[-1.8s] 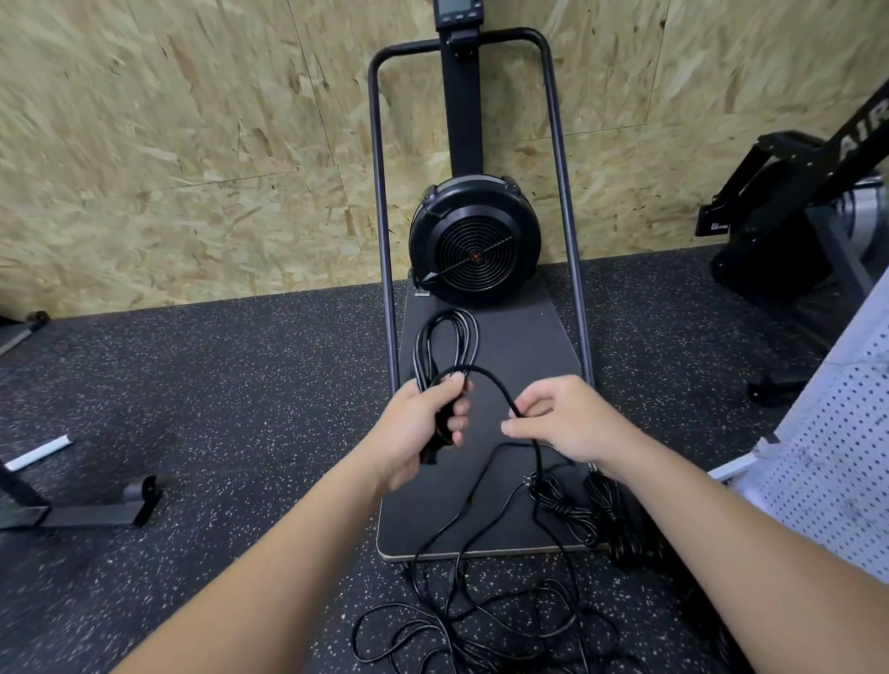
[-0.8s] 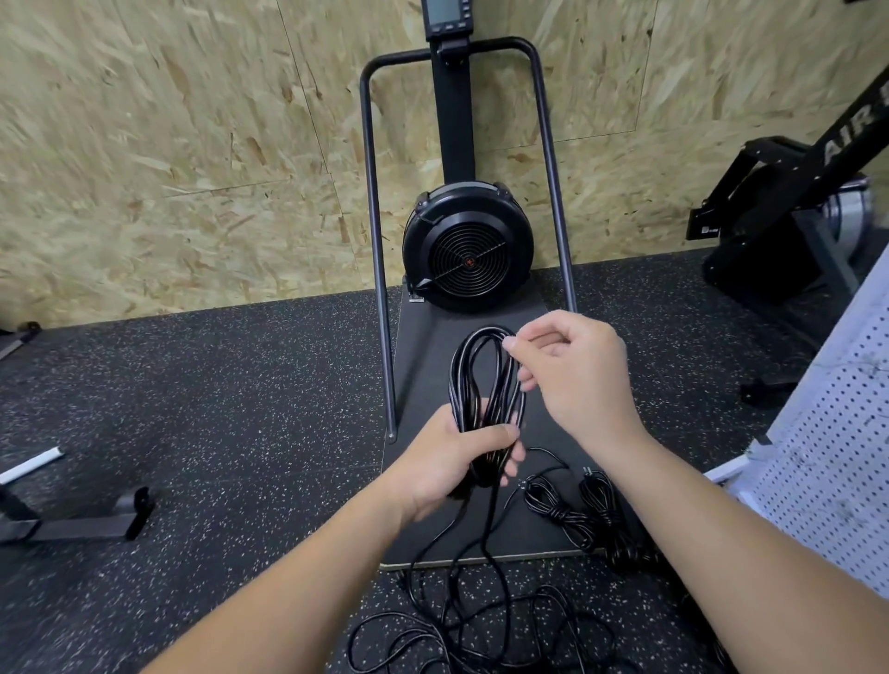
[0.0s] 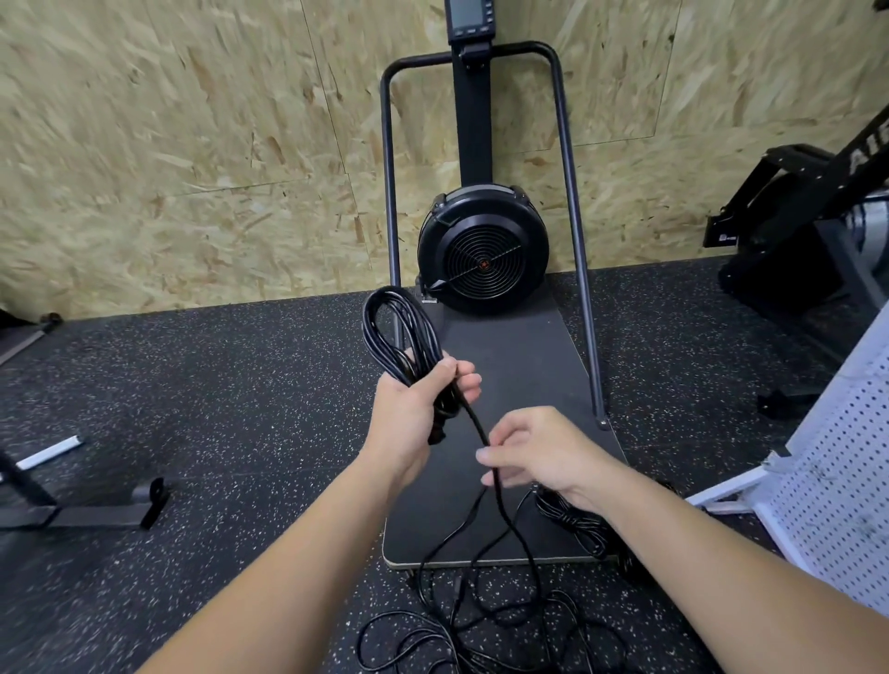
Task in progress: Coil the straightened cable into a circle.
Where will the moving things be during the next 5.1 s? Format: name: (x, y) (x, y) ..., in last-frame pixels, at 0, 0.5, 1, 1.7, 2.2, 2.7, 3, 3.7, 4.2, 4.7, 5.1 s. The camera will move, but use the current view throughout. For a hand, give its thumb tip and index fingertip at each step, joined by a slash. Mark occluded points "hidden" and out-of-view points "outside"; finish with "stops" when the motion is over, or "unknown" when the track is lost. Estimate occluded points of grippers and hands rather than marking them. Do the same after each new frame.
black power cable: (418, 360) (405, 362) (482, 406) (470, 400) (494, 398) (426, 360) (383, 355) (412, 381) (468, 403) (464, 397) (475, 403)
left hand: (452, 365)/(455, 364) (441, 367)/(441, 370) (513, 424)/(519, 422) (498, 400)/(512, 421) (529, 412)/(527, 447) (452, 355)/(462, 363) (407, 344)/(416, 345) (438, 393)/(444, 384) (491, 396)/(506, 411) (488, 372)/(502, 414) (503, 425)/(506, 426)
right hand: (478, 457)/(490, 448) (488, 416)/(484, 403) (502, 382)/(528, 366) (518, 357)/(516, 373) (536, 334)/(543, 329) (489, 481)/(506, 453) (501, 433)/(507, 438) (498, 414)/(489, 418) (486, 425)/(524, 414) (513, 404)/(527, 416) (507, 423)/(519, 423)

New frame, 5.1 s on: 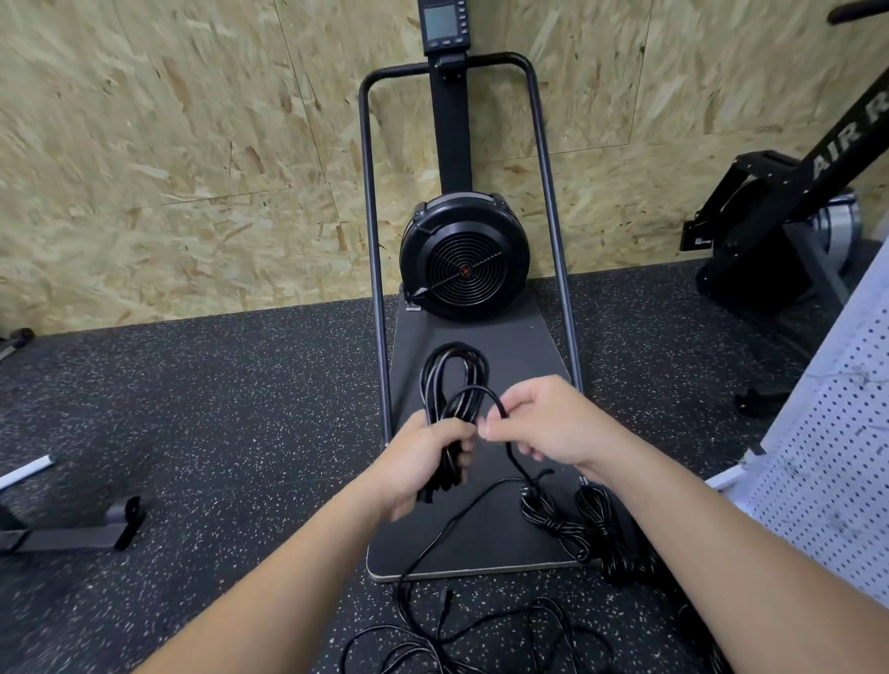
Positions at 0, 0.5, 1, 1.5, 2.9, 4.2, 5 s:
black power cable: (450, 411) (457, 410) (457, 401) (385, 377) (452, 416) (399, 373) (457, 429)
left hand: (478, 432)/(481, 434) (489, 416)/(496, 425) (488, 411)/(495, 422) (413, 367)/(415, 371) (470, 442)/(486, 431) (430, 368)/(435, 370) (477, 398)/(494, 437)
right hand: (482, 431)/(494, 430) (497, 363)/(491, 372) (522, 386)/(506, 367) (477, 454)/(488, 453) (485, 399)/(490, 379) (464, 501)/(463, 478) (472, 407)/(482, 420)

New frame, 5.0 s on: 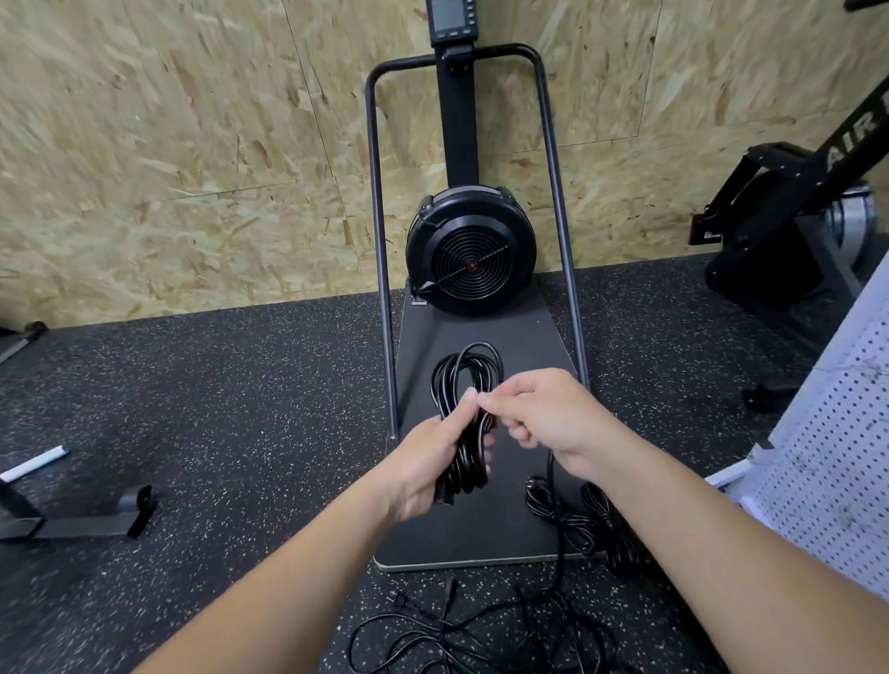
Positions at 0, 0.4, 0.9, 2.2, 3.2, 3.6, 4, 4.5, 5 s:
black power cable: (464, 420) (462, 405) (418, 385) (426, 372) (458, 405) (464, 413) (426, 384) (471, 420) (475, 416)
left hand: (484, 389)/(501, 428) (489, 446)/(487, 433) (457, 401)/(449, 417) (460, 377)/(468, 382) (494, 387)/(495, 420) (501, 437)/(503, 431) (456, 413)/(458, 399) (493, 444)/(507, 438) (500, 456)/(504, 445)
right hand: (479, 398)/(489, 411) (506, 414)/(493, 397) (507, 396)/(508, 411) (473, 475)/(475, 438) (495, 417)/(494, 405) (500, 424)/(497, 409) (515, 403)/(516, 409) (504, 368)/(514, 367) (508, 350)/(524, 366)

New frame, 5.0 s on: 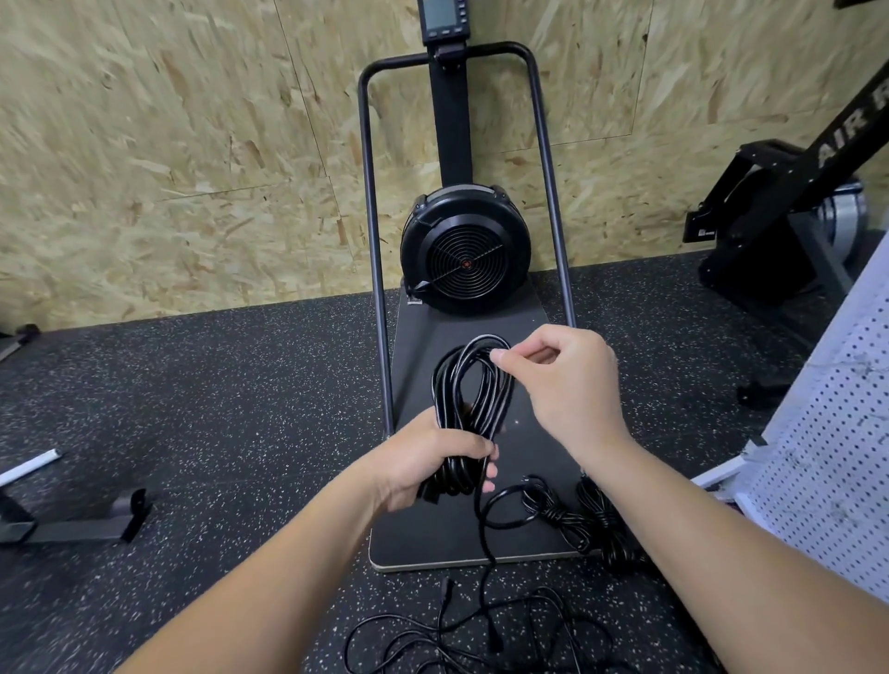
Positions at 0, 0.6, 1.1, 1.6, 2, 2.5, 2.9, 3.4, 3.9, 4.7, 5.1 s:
black power cable: (467, 416) (422, 377) (404, 364) (392, 366) (452, 418) (446, 418) (466, 446) (478, 457) (482, 443) (461, 423) (457, 471)
left hand: (492, 456)/(496, 445) (451, 399)/(455, 393) (436, 380)/(436, 368) (423, 363)/(418, 379) (493, 451)/(487, 438) (483, 430)/(484, 436) (485, 491)/(507, 470) (472, 514)/(484, 499) (491, 504)/(521, 498) (462, 456)/(462, 440) (435, 499)/(432, 484)
right hand: (498, 349)/(515, 365) (481, 453)/(480, 442) (449, 460)/(455, 460) (467, 413)/(469, 407) (454, 415)/(485, 399) (483, 394)/(503, 402) (469, 402)/(474, 351) (494, 447)/(492, 438) (476, 377)/(458, 387) (477, 395)/(486, 392) (516, 369)/(510, 387)

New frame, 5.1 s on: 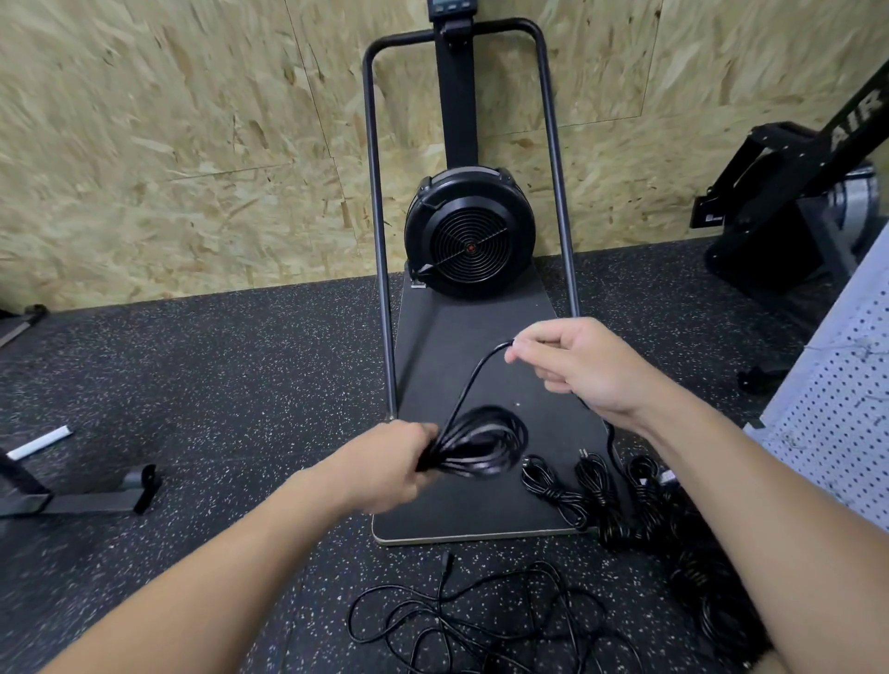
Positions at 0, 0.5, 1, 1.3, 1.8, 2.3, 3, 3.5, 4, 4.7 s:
black power cable: (458, 445) (470, 400) (455, 400) (489, 459) (515, 473) (439, 370) (465, 455) (512, 492) (465, 406) (469, 413)
left hand: (437, 471)/(434, 457) (447, 431)/(438, 419) (421, 414)/(416, 398) (480, 471)/(465, 433) (513, 495)/(494, 429) (447, 400)/(405, 374) (447, 450)/(438, 430) (493, 497)/(476, 474) (458, 438)/(452, 413) (471, 437)/(444, 418)
right hand: (518, 346)/(511, 363) (514, 399)/(529, 409) (457, 448)/(479, 463) (473, 421)/(488, 418) (500, 419)/(535, 420) (535, 438)/(540, 454) (460, 432)/(480, 460) (510, 385)/(519, 405) (518, 425)/(527, 453) (491, 421)/(510, 444)

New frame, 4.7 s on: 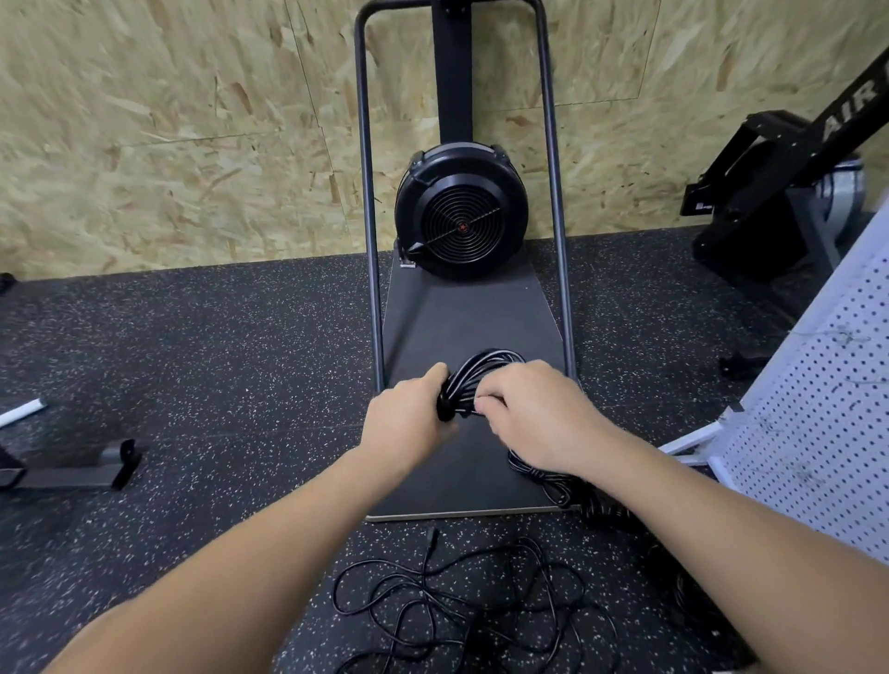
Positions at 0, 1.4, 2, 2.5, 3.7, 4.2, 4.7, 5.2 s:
black power cable: (461, 389) (471, 402) (479, 396) (481, 399) (517, 428) (493, 425) (491, 425) (518, 435)
left hand: (461, 414)/(435, 395) (480, 384)/(493, 395) (477, 393)/(484, 367) (487, 402)/(496, 361) (486, 399)/(472, 392) (477, 364)/(469, 358) (514, 387)/(510, 399) (551, 431)/(533, 358)
right hand: (483, 398)/(502, 420) (510, 319)/(504, 349) (491, 360)/(506, 399) (495, 369)/(532, 397) (494, 366)/(523, 399) (498, 374)/(481, 353) (493, 366)/(486, 340) (507, 321)/(510, 354)

